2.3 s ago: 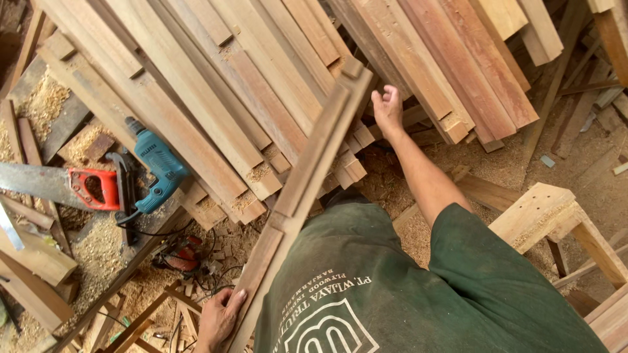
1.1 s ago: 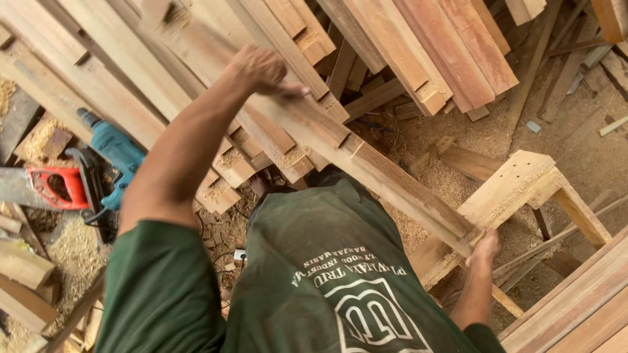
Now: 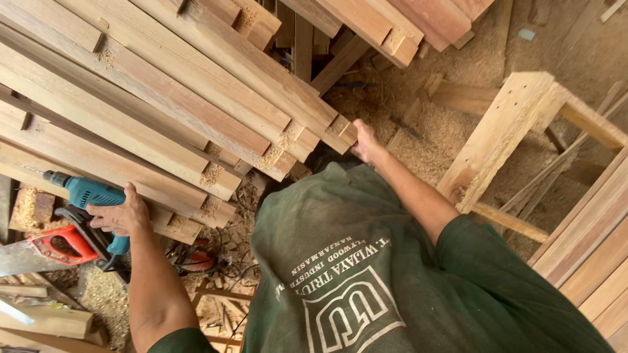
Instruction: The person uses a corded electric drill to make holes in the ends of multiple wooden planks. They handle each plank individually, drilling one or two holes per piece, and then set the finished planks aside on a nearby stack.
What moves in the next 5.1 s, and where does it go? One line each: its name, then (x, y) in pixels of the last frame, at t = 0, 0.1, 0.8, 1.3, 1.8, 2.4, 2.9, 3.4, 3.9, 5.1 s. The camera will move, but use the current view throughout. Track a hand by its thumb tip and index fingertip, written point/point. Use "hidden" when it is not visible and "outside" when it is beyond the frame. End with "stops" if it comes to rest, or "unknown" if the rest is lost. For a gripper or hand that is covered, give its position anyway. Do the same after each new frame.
blue electric drill: (93, 196) (97, 196) (97, 221) (301, 187) (337, 174) (338, 180) (348, 173) (356, 160) (354, 156) (337, 170)
tan notched wooden plank: (250, 64) (256, 65) (237, 55) (244, 64) (248, 62) (209, 34) (204, 16) (227, 21) (255, 48) (247, 58)
left hand: (128, 174)/(69, 199) (126, 182)/(71, 208) (71, 230)/(83, 222) (295, 238)/(285, 196) (329, 214)/(323, 183) (328, 204)/(311, 165) (329, 206)/(320, 163) (336, 193)/(325, 154) (338, 189)/(327, 154) (317, 206)/(310, 167)
right hand: (348, 112)/(339, 120) (346, 112)/(340, 120) (334, 154)/(337, 137) (334, 158)/(347, 134) (338, 158)/(349, 136) (341, 165)/(350, 142) (344, 161)/(355, 139) (342, 151)/(354, 130) (340, 148)/(354, 127) (336, 151)/(348, 131)

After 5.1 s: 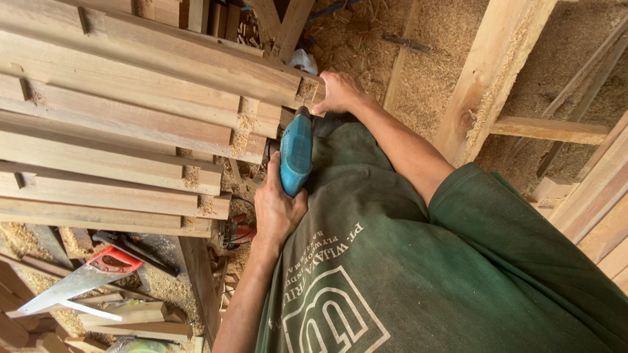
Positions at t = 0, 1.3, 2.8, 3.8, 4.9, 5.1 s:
blue electric drill: (296, 152) (301, 142) (224, 195) (204, 202) (196, 195) (190, 197)
tan notched wooden plank: (157, 54) (153, 48) (106, 41) stops
left hand: (295, 190)/(275, 151) (303, 177)/(282, 142) (244, 231)/(211, 201) (228, 236)/(195, 213) (221, 229)/(190, 206) (215, 229)/(184, 207)
right hand: (312, 115)/(321, 85) (310, 116)/(319, 80) (255, 55)/(275, 28) (295, 18)/(304, 22) outside outside

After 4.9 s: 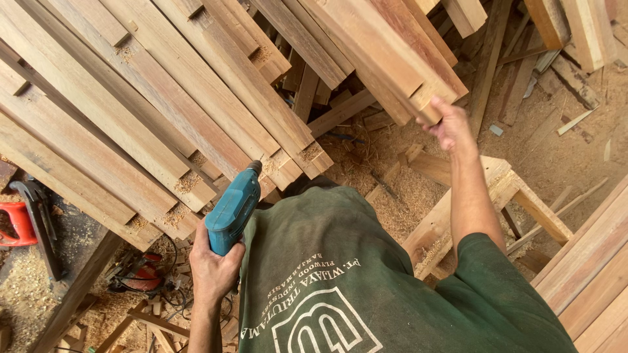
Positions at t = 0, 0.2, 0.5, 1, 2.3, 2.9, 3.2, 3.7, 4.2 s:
blue electric drill: (234, 209) (231, 207) (231, 204) (217, 221) (183, 246) (139, 266) (126, 274) (75, 300) (30, 321)
tan notched wooden plank: (250, 83) (250, 83) (250, 83) (242, 102) (231, 80) stops
orange-toned notched wooden plank: (371, 49) (334, 60) (316, 59) (294, 47) stops
pale notched wooden plank: (211, 88) (211, 88) (211, 88) (211, 88) (211, 88) (188, 105) (178, 110) stops
pinkish notched wooden plank: (167, 96) (167, 96) (167, 96) (167, 96) (167, 96) (167, 96) (167, 96) (125, 132) outside
cream notched wooden plank: (113, 103) (113, 103) (113, 103) (113, 103) (113, 103) (113, 103) (113, 103) (113, 103) (120, 136)
left hand: (237, 246)/(219, 214) (235, 243)/(218, 212) (235, 240)/(216, 209) (225, 254)/(201, 224) (194, 280)/(167, 252) (152, 301)/(126, 271) (137, 309)/(113, 279) (87, 336)/(61, 308) outside/(17, 328)
right hand: (432, 97)/(429, 97) (389, 120)/(392, 115) (359, 102)/(360, 104) (306, 148)/(306, 151) (267, 174)/(273, 173) (263, 158)/(266, 165) (261, 164)/(284, 167) (238, 171)/(244, 181) (139, 204)/(154, 202)

